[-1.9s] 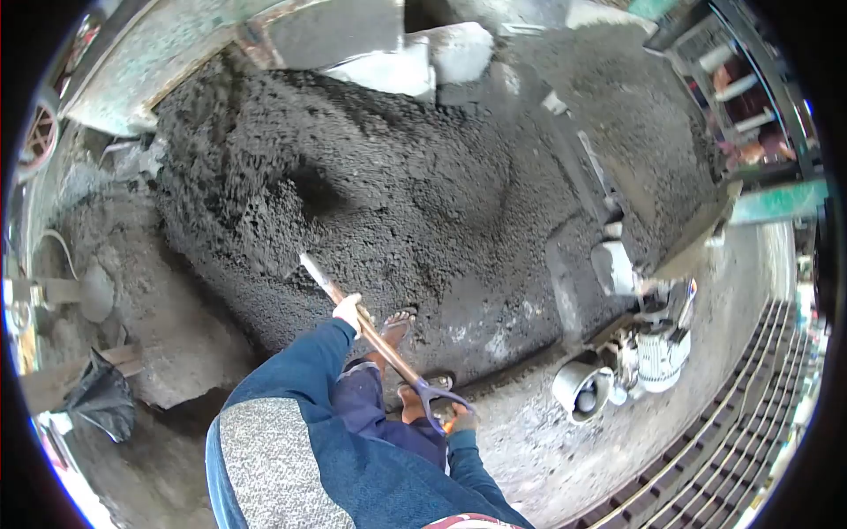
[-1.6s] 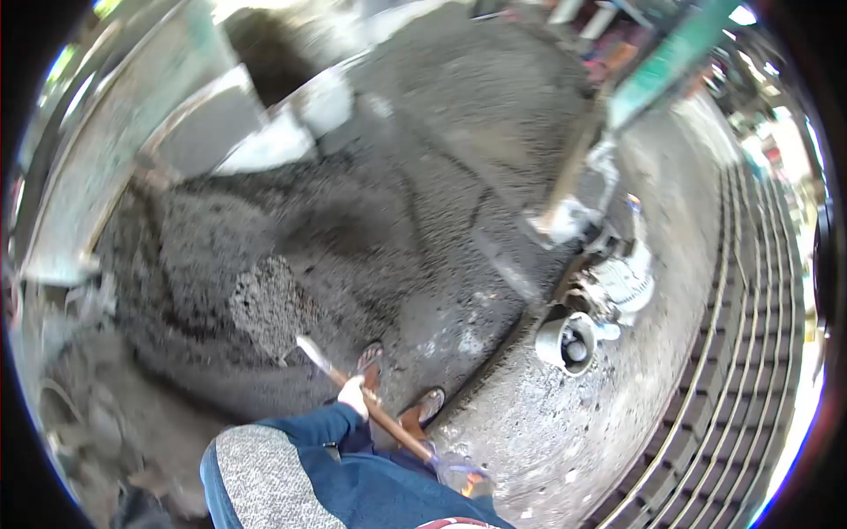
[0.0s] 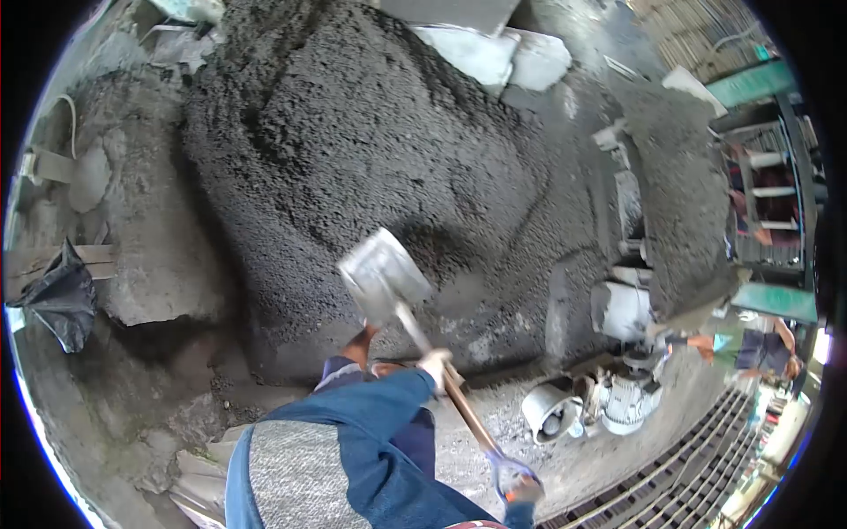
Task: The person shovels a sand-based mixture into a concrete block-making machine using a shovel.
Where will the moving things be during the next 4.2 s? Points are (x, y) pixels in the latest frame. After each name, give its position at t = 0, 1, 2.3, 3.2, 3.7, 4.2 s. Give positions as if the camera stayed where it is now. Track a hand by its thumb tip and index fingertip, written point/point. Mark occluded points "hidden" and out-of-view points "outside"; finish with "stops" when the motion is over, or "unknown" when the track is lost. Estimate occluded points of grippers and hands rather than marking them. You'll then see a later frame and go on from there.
shovel with wooden shaft and purple-orange D-grip: (434, 360) (403, 341) (398, 325) (522, 348) (603, 243) (608, 327)
left hand: (441, 341)/(441, 347) (443, 335)/(439, 342) (364, 248)/(369, 270) (534, 310)/(530, 327) (611, 233)/(609, 239) (601, 295)/(596, 305)
right hand: (521, 467)/(513, 462) (407, 461)/(404, 461) (506, 422)/(510, 422) (519, 465)/(516, 461) (595, 306)/(588, 300) (610, 381)/(603, 377)

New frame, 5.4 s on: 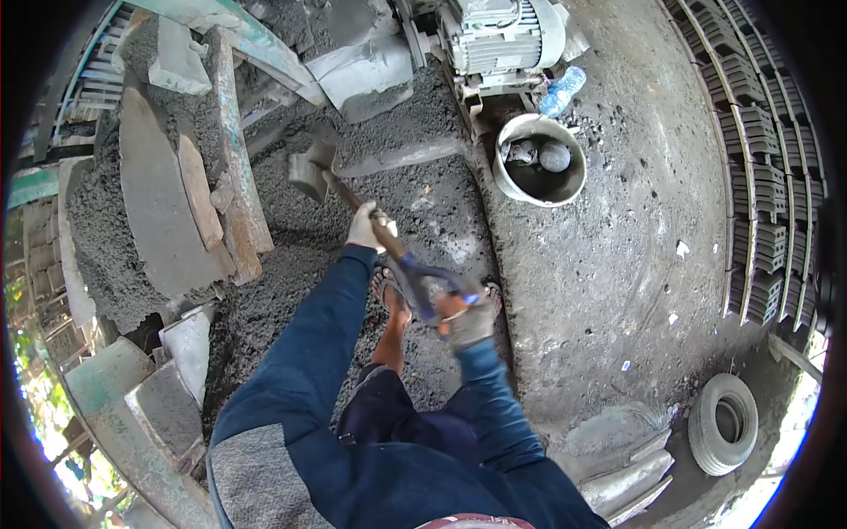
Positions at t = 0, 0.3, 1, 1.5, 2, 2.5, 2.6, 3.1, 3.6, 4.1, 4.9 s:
shovel with wooden shaft and purple-orange D-grip: (376, 227) (461, 278) (375, 251) (421, 348) (473, 393) (265, 426) hidden (219, 452) (381, 460) (399, 468) (494, 422)
left hand: (374, 203)/(375, 214) (481, 267)/(479, 276) (377, 231)/(375, 238) (412, 331)/(425, 333) (446, 377)/(460, 379) (187, 451)/(196, 446) unknown
right hand: (441, 296)/(450, 285) (572, 357)/(578, 350) (448, 284)/(451, 284) (551, 355)/(554, 355) (621, 383)/(625, 377) (590, 419)/(592, 418) outside (464, 466)/(462, 458) (515, 423)/(529, 401) (525, 464)/(521, 454) (545, 489)/(546, 487)

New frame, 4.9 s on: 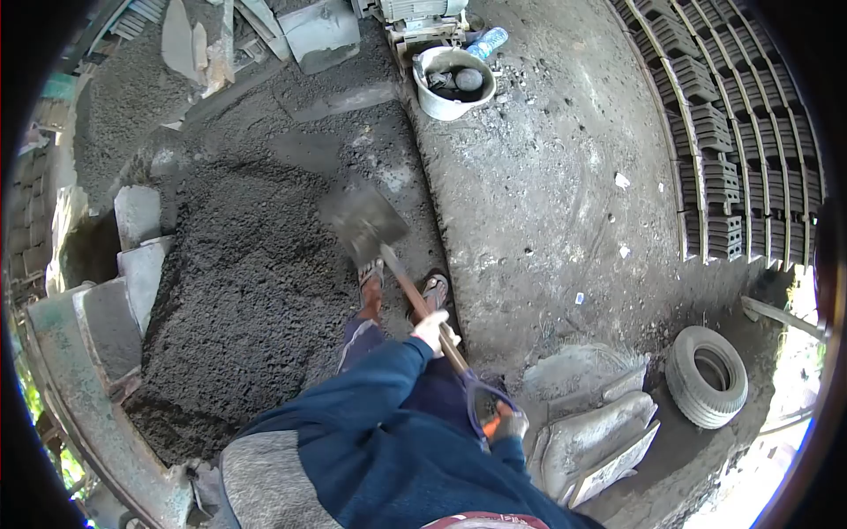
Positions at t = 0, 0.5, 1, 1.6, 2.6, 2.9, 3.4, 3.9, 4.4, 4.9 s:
shovel with wooden shaft and purple-orange D-grip: (420, 307) (367, 227) (352, 241) (294, 318) (421, 319) (355, 236) (366, 304) (289, 255) (270, 329) (236, 278)
left hand: (443, 311)/(444, 319) (380, 233)/(379, 246) (378, 257)/(383, 264) (286, 300)/(293, 313) (432, 310)/(432, 316) (363, 221)/(364, 227) (349, 276)/(369, 284) (259, 246)/(267, 248) (223, 326)/(240, 336) (168, 300)/(192, 298)
right hand: (496, 405)/(498, 403) (383, 305)/(387, 306) (419, 337)/(425, 328) (443, 373)/(445, 371) (471, 389)/(476, 389) (405, 281)/(412, 279) (523, 347)/(524, 353) (496, 323)/(496, 330) (496, 308)/(501, 297) (485, 326)/(483, 320)

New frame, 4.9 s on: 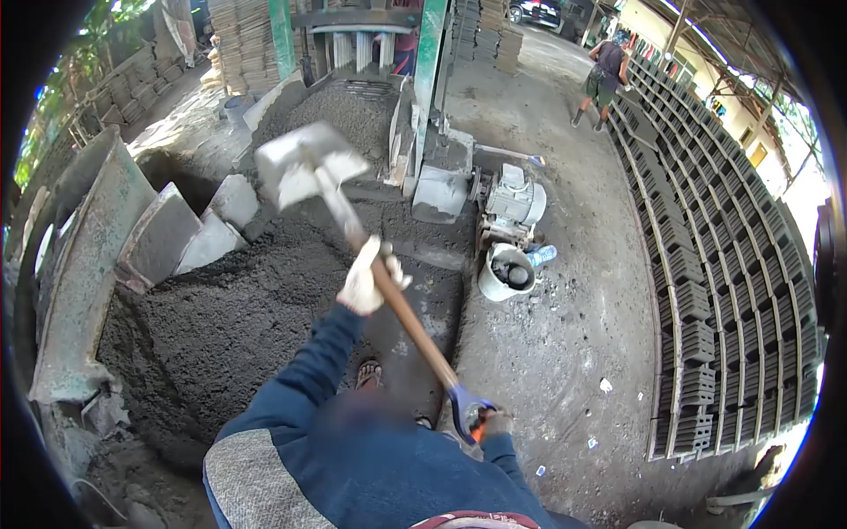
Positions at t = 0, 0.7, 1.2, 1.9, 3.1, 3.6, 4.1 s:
shovel with wooden shaft and purple-orange D-grip: (380, 275) (358, 187) (362, 149) (388, 284) (364, 116) (368, 90) (346, 110)
left hand: (376, 242)/(387, 252) (372, 180)/(368, 183) (371, 135)/(373, 137) (390, 272)/(399, 289) (365, 101)/(377, 117) (352, 110)/(381, 107) (339, 107)/(342, 112)
right hand: (480, 409)/(479, 406) (412, 303)/(409, 299) (416, 238)/(418, 229) (466, 461)/(466, 450) (454, 184)/(461, 166) outside (427, 109)/(428, 96)

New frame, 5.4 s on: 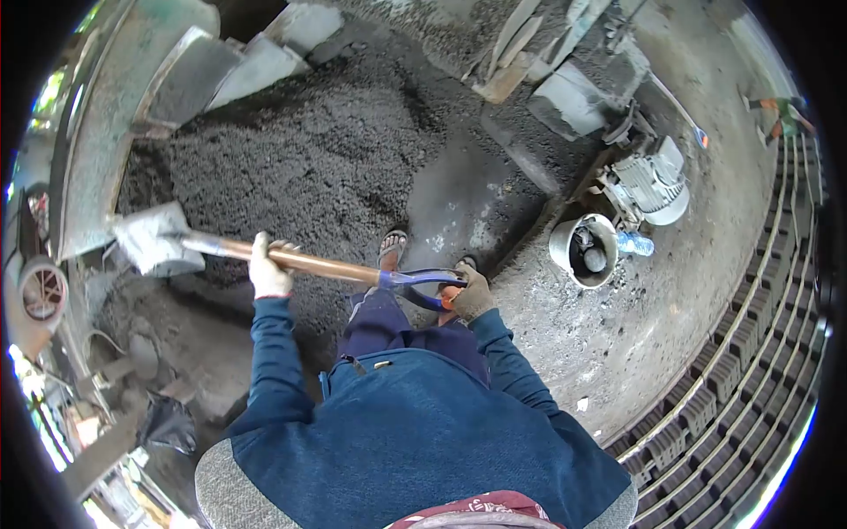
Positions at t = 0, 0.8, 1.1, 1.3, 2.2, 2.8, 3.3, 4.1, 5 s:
shovel with wooden shaft and purple-orange D-grip: (291, 259) (403, 279) (382, 294) (375, 262) (482, 328) (408, 293) (390, 168) (420, 293) (519, 127)
left hand: (264, 236)/(276, 242) (402, 264)/(405, 269) (387, 276)/(389, 282) (387, 248)/(387, 255) (488, 317)/(490, 323) (416, 280)/(419, 285) (413, 170)/(409, 174) (421, 276)/(423, 281) (551, 125)/(545, 133)
right hand: (447, 287)/(451, 281) (490, 344)/(492, 342) (476, 373)/(475, 374) (471, 356)/(470, 358) (547, 417)/(552, 414) (489, 376)/(488, 377) (476, 294)/(477, 298) (496, 324)/(498, 323) (574, 350)/(566, 354)

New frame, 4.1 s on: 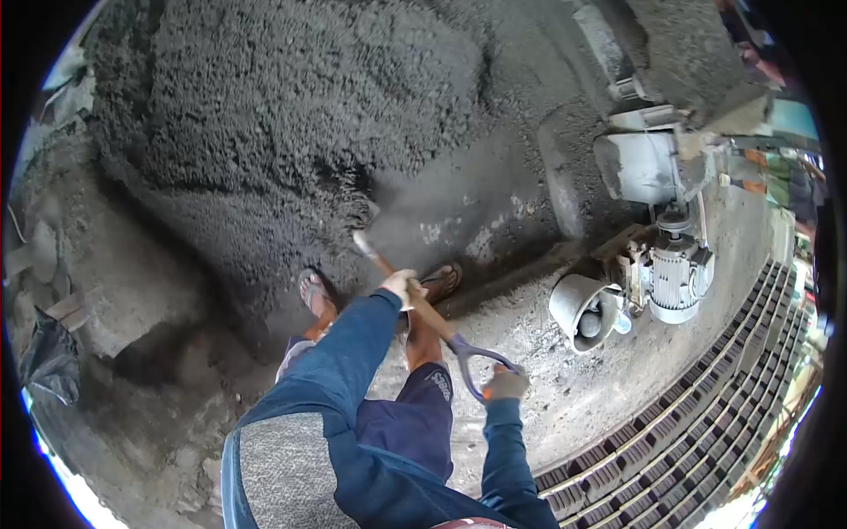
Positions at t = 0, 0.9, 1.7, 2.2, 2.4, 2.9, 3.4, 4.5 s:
shovel with wooden shaft and purple-orange D-grip: (416, 299) (780, 263) (593, 108) (308, 313) (402, 282) (389, 250) (357, 316) hidden
left hand: (420, 277)/(420, 283) (799, 288)/(791, 290) outside/(657, 1) (270, 277)/(289, 288) (391, 257)/(403, 263) (384, 227)/(388, 230) (358, 292)/(367, 299) unknown
right hand: (500, 373)/(503, 372) (628, 457)/(616, 457) (598, 376)/(599, 375) (521, 325)/(522, 314) (553, 304)/(553, 295) (509, 241)/(511, 237) (517, 321)/(522, 321) (646, 457)/(664, 471)

